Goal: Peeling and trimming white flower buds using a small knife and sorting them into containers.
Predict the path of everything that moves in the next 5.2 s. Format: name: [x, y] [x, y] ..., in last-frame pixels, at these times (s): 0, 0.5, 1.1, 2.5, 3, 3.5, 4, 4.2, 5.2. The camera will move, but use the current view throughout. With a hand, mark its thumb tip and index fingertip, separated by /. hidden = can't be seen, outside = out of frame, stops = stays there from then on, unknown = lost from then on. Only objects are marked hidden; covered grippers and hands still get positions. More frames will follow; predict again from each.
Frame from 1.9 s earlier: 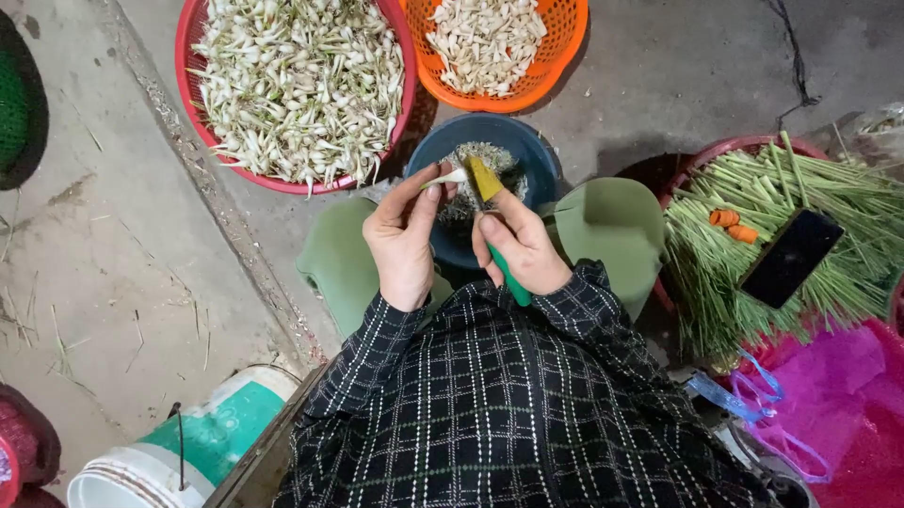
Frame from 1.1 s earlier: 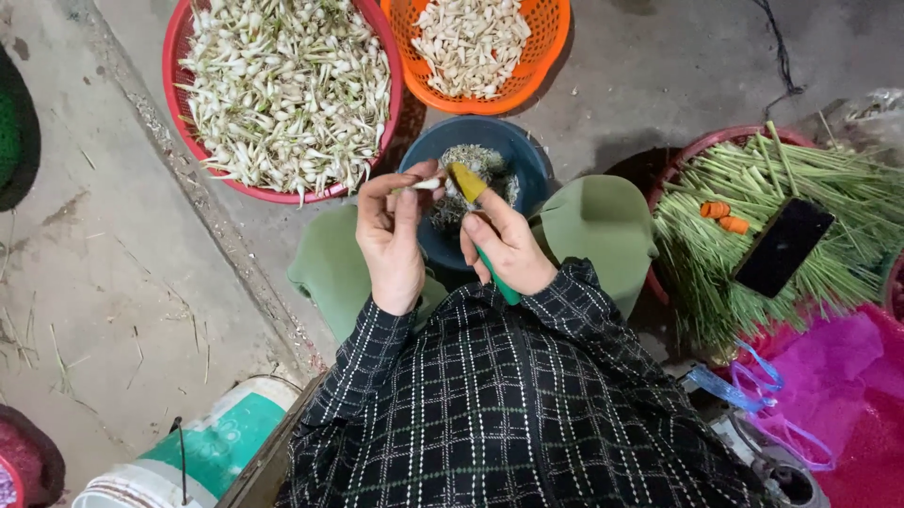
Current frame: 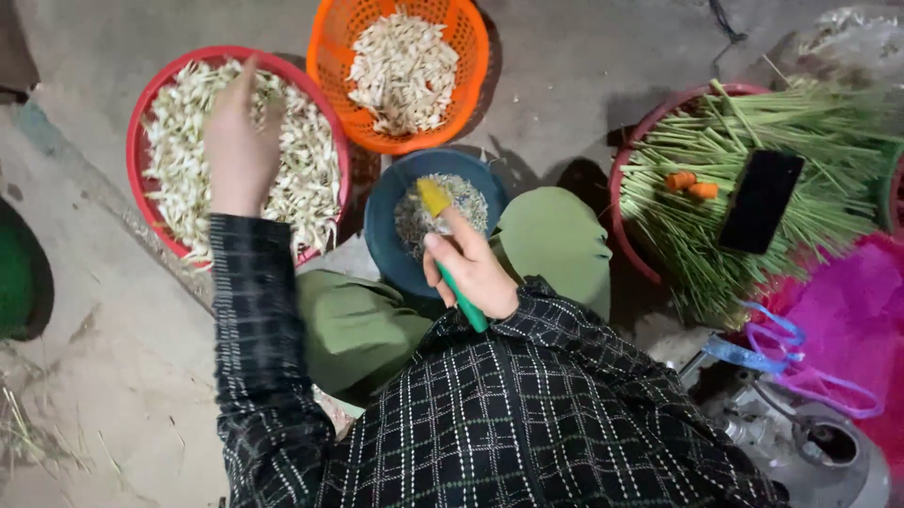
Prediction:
small knife with green handle: [439, 260] [431, 260] [425, 260] [423, 265] [417, 268] [414, 273] [414, 272] [411, 258] [410, 263]
white bud with stem: hidden hidden hidden hidden hidden [244, 226] [362, 237] [364, 237] [356, 243]
left hand: [282, 98]/[256, 55] [254, 213]/[248, 207] [251, 213]/[248, 214] [243, 218]/[231, 219] [234, 212]/[230, 212] [248, 228]/[235, 217] [368, 240]/[355, 226] [366, 240]/[355, 229] [361, 248]/[350, 237]
right hand: [429, 239]/[425, 198] [424, 248]/[403, 219] [418, 254]/[397, 216] [417, 259]/[399, 218] [411, 261]/[394, 223] [403, 262]/[370, 229] [410, 266]/[374, 224] stops

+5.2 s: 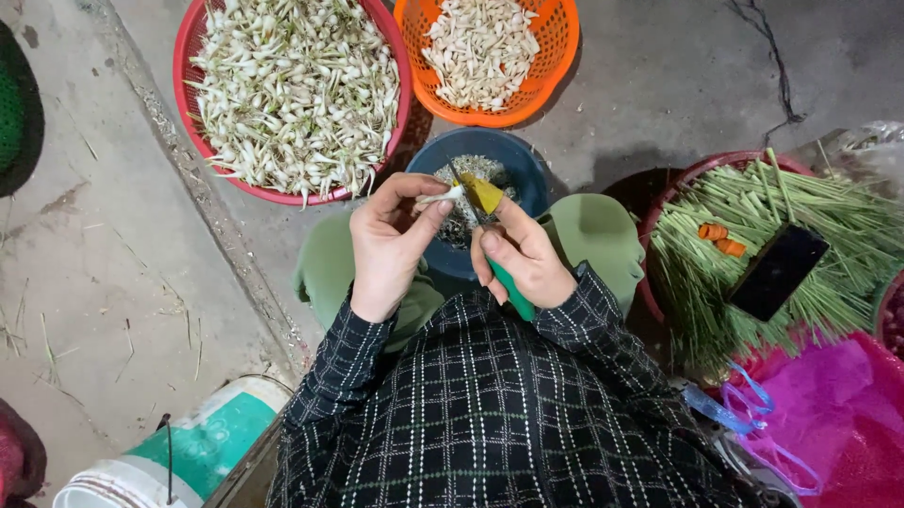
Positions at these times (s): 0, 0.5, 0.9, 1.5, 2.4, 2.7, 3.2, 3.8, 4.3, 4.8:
small knife with green handle: [486, 231] [495, 229] [478, 234] [496, 230] [483, 236] [506, 225] [479, 240] [513, 227] [520, 203] [465, 195]
left hand: [450, 201]/[442, 186] [459, 207]/[453, 195] [441, 194]/[438, 184] [436, 193]/[431, 183] [434, 185]/[434, 177] [433, 182]/[432, 175] [435, 186]/[436, 179] [494, 202]/[494, 199] [288, 81]/[299, 84] [282, 128]/[280, 122]
right hand: [486, 234]/[471, 184] [491, 218]/[480, 172] [476, 238]/[467, 186] [497, 230]/[481, 180] [484, 225]/[467, 185] [507, 206]/[497, 168] [478, 237]/[463, 200] [521, 202]/[519, 166] [519, 197]/[525, 146] [465, 190]/[453, 159]

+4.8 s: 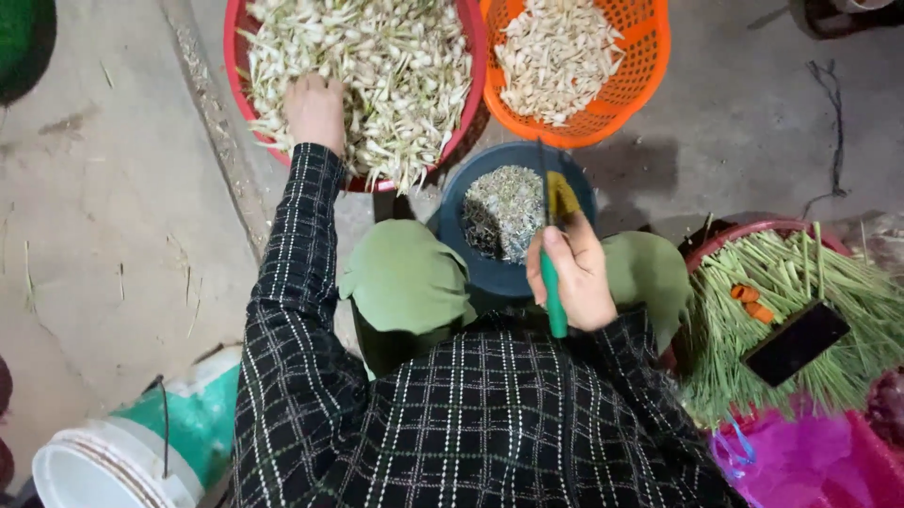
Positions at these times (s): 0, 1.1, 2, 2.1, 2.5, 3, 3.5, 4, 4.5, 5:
small knife with green handle: [548, 237] [539, 277] [540, 283] [544, 279] [564, 264] [544, 279] [534, 277] [532, 283] [537, 281] [526, 275]
white bud with stem: hidden [491, 209] [491, 219] [492, 220] [457, 245] [497, 233] [496, 238] [496, 240] [508, 253] [506, 226]
left hand: [332, 100]/[331, 94] [493, 220]/[483, 188] [484, 228]/[485, 202] [487, 232]/[487, 201] [459, 250]/[477, 234] [504, 239]/[499, 224] [505, 242]/[495, 232] [499, 246]/[488, 240] [517, 256]/[507, 246] [493, 235]/[494, 215]
right hand: [550, 232]/[543, 197] [541, 271]/[540, 218] [540, 280]/[525, 232] [545, 273]/[529, 230] [565, 259]/[558, 218] [543, 266]/[531, 219] [534, 274]/[519, 229] [531, 277]/[514, 233] [536, 262]/[525, 220] [526, 278]/[524, 220]

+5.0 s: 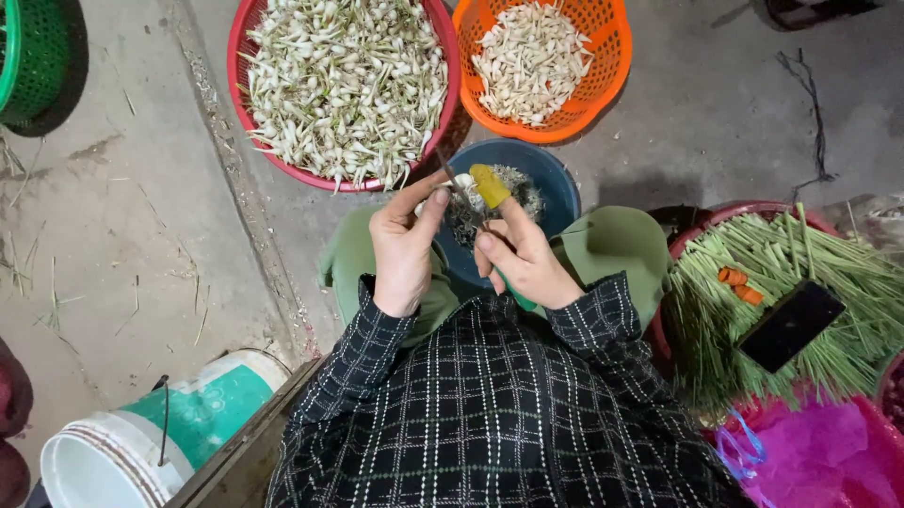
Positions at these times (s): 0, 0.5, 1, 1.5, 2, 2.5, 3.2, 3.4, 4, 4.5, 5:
small knife with green handle: [483, 230] [495, 232] [489, 227] [486, 237] [486, 235] [483, 235] [481, 231] [487, 234] [524, 233] [537, 209] [500, 234]
plump white bud with stem: [421, 209] [422, 212] [423, 209] [424, 206] [423, 207] [422, 208] [418, 206] [416, 209] [469, 176] [516, 146] [468, 187]
left hand: [447, 191]/[447, 172] [445, 191]/[444, 172] [452, 195]/[446, 179] [450, 193]/[447, 184] [450, 192]/[446, 185] [448, 191]/[445, 188] [448, 186]/[442, 181] [452, 188]/[446, 184] [512, 213]/[509, 215] [530, 144]/[528, 92] [460, 196]/[469, 175]
right hand: [484, 234]/[477, 178] [495, 224]/[475, 184] [492, 227]/[471, 182] [485, 232]/[473, 181] [488, 233]/[469, 189] [485, 236]/[469, 189] [482, 234]/[464, 196] [486, 229]/[468, 194] [528, 206]/[530, 164] [542, 210]/[549, 155] [499, 232]/[491, 183]

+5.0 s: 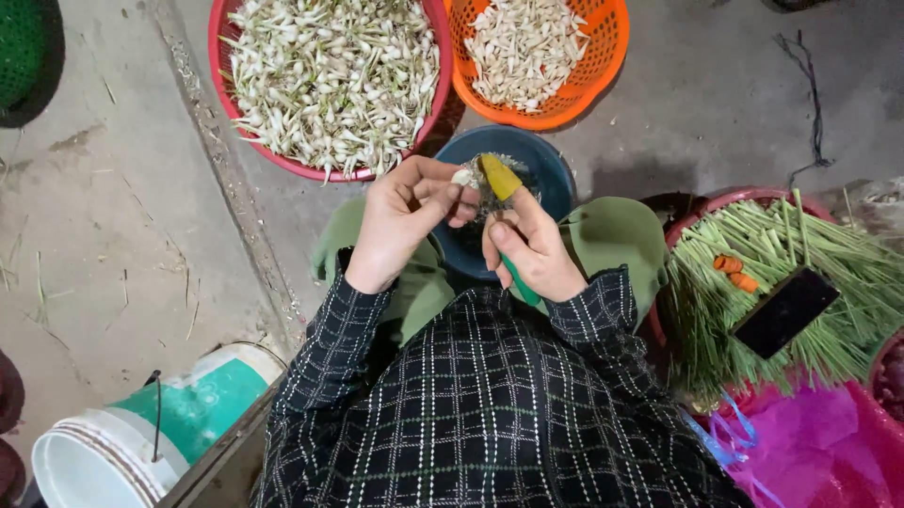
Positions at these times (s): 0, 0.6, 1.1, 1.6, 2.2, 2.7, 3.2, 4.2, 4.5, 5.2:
left hand: [455, 187]/[464, 165] [455, 197]/[458, 187] [457, 201]/[460, 191] [460, 199]/[467, 187] [454, 204]/[473, 177] [446, 204]/[466, 172] [455, 190]/[460, 163] [448, 188]/[447, 178] [453, 190]/[450, 175] [447, 191]/[445, 181]
right hand: [496, 224]/[487, 173] [484, 233]/[477, 180] [487, 233]/[483, 182] [504, 212]/[497, 166] [480, 235]/[478, 187] [489, 228]/[475, 201] [496, 226]/[478, 174] [482, 234]/[474, 182] stops

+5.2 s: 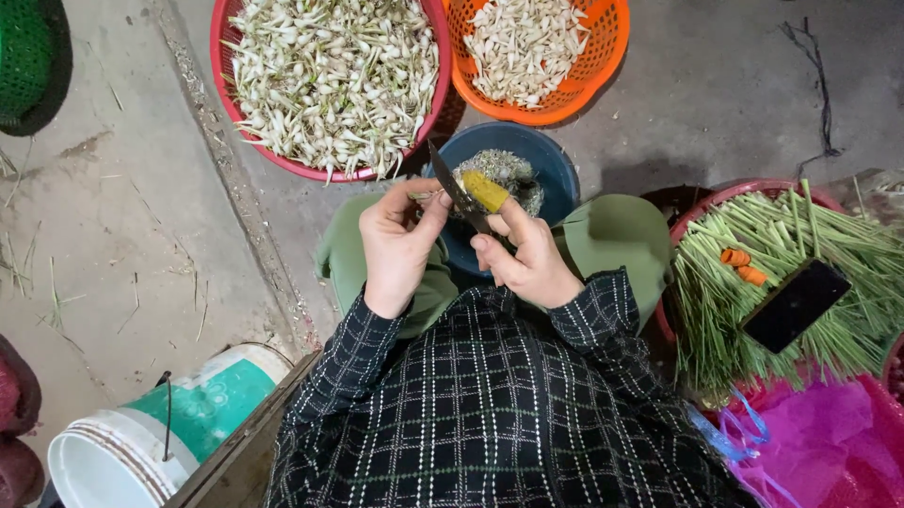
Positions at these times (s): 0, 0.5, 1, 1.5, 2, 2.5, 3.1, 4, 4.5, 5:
plump white bud with stem: [449, 190] [451, 191] [455, 186] [469, 175] [472, 176] [468, 178] [466, 181] [458, 184] stops
left hand: [444, 194]/[442, 183] [447, 197]/[445, 184] [447, 192]/[456, 172] [443, 185]/[457, 158] [449, 188]/[462, 164] [444, 188]/[458, 165] [457, 191]/[457, 173] [449, 185]/[448, 172] stops
right hand: [479, 236]/[474, 184] [480, 237]/[476, 180] [494, 219]/[490, 170] [481, 230]/[484, 173] [483, 230]/[488, 171] [497, 217]/[483, 174] [492, 227]/[478, 177] [489, 224]/[467, 183] [487, 235]/[466, 185] [490, 237]/[467, 189]

